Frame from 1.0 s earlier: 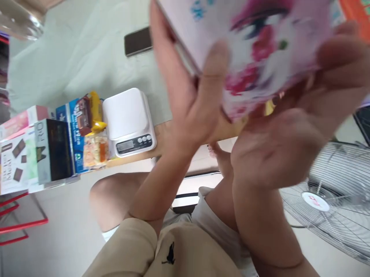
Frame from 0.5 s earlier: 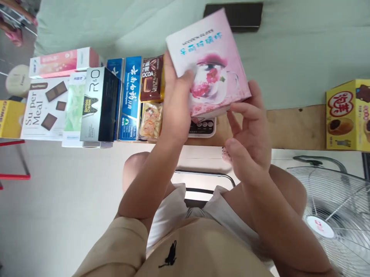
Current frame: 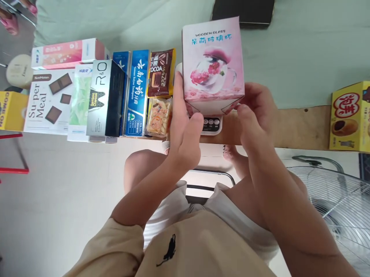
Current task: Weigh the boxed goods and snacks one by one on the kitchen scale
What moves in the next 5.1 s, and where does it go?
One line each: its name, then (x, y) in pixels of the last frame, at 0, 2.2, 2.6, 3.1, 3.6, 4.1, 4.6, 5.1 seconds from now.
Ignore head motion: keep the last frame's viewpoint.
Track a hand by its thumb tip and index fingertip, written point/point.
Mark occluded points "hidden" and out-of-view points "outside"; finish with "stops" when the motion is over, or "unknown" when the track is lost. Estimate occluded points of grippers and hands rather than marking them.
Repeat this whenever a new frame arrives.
pink glass-cup box: (212, 65) (104, 68) (117, 64) (125, 68) (120, 67) stops
left hand: (200, 110)/(191, 66) (10, 77)/(50, 68) (58, 85)/(89, 65) (54, 86)/(56, 74) (29, 94)/(39, 91) (24, 92)/(22, 95) (76, 89)/(89, 89) (304, 145)/(312, 153)

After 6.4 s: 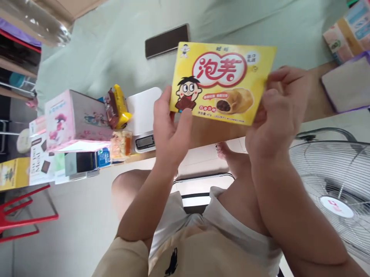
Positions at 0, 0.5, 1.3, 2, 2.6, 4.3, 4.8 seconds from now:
yellow cream-puff box: (223, 83) (169, 107) (195, 106) (210, 105) (195, 107) (157, 75) outside
white kitchen scale: (145, 117) (145, 117) (165, 136) (177, 124) (171, 126) (186, 106) (186, 106)
left hand: (189, 109)/(177, 87) (148, 164)/(124, 138) (154, 184)/(139, 161) (159, 179)/(156, 165) (136, 132)/(140, 118) unknown
right hand: (258, 95)/(266, 83) (175, 111)/(177, 101) (172, 68)/(164, 78) (194, 71)/(180, 81) (190, 87)/(190, 89) (146, 137)/(136, 88) outside

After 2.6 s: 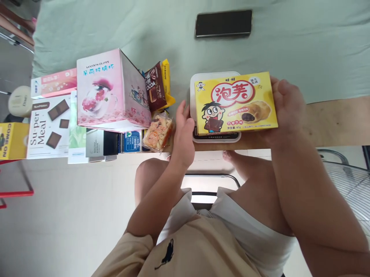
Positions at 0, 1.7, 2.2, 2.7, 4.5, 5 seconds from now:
yellow cream-puff box: (234, 104) (238, 58) outside (50, 121) stops
white kitchen scale: (215, 119) (239, 101) stops
right hand: (275, 81)/(259, 83) (261, 129)/(275, 65) (12, 230)/(0, 157) (79, 184)/(61, 166) outside outside

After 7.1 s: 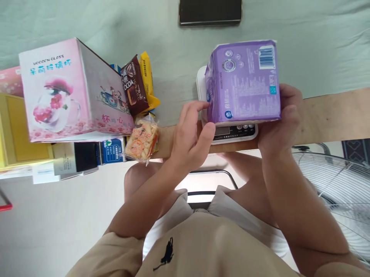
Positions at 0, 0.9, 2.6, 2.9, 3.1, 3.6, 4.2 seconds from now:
purple tissue pack: (243, 83) (288, 63) (28, 69) stops
left hand: (211, 129)/(214, 107) (232, 171)/(227, 103) unknown

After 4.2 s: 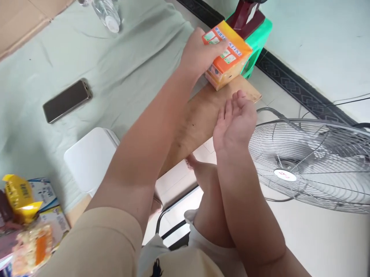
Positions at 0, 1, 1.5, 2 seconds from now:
orange soap pack: (225, 52) (22, 185) (66, 178) (90, 164)
right hand: (242, 98)/(236, 92) (66, 193)/(42, 164) (89, 172)/(82, 161) (121, 156)/(118, 156)

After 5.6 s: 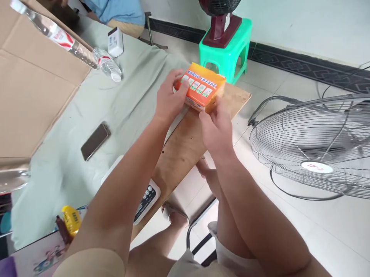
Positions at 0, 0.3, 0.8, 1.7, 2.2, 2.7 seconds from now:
purple tissue pack: (7, 268) (7, 268) (7, 268) (7, 268) (35, 253) (26, 237)
orange soap pack: (201, 87) (201, 80) (203, 73) hidden hidden hidden
left hand: (190, 84)/(190, 77) (203, 102)/(200, 77) (198, 87)/(194, 68) unknown
right hand: (201, 115)/(209, 93) (198, 115)/(205, 92) (191, 114)/(196, 100) (53, 275)/outside unknown

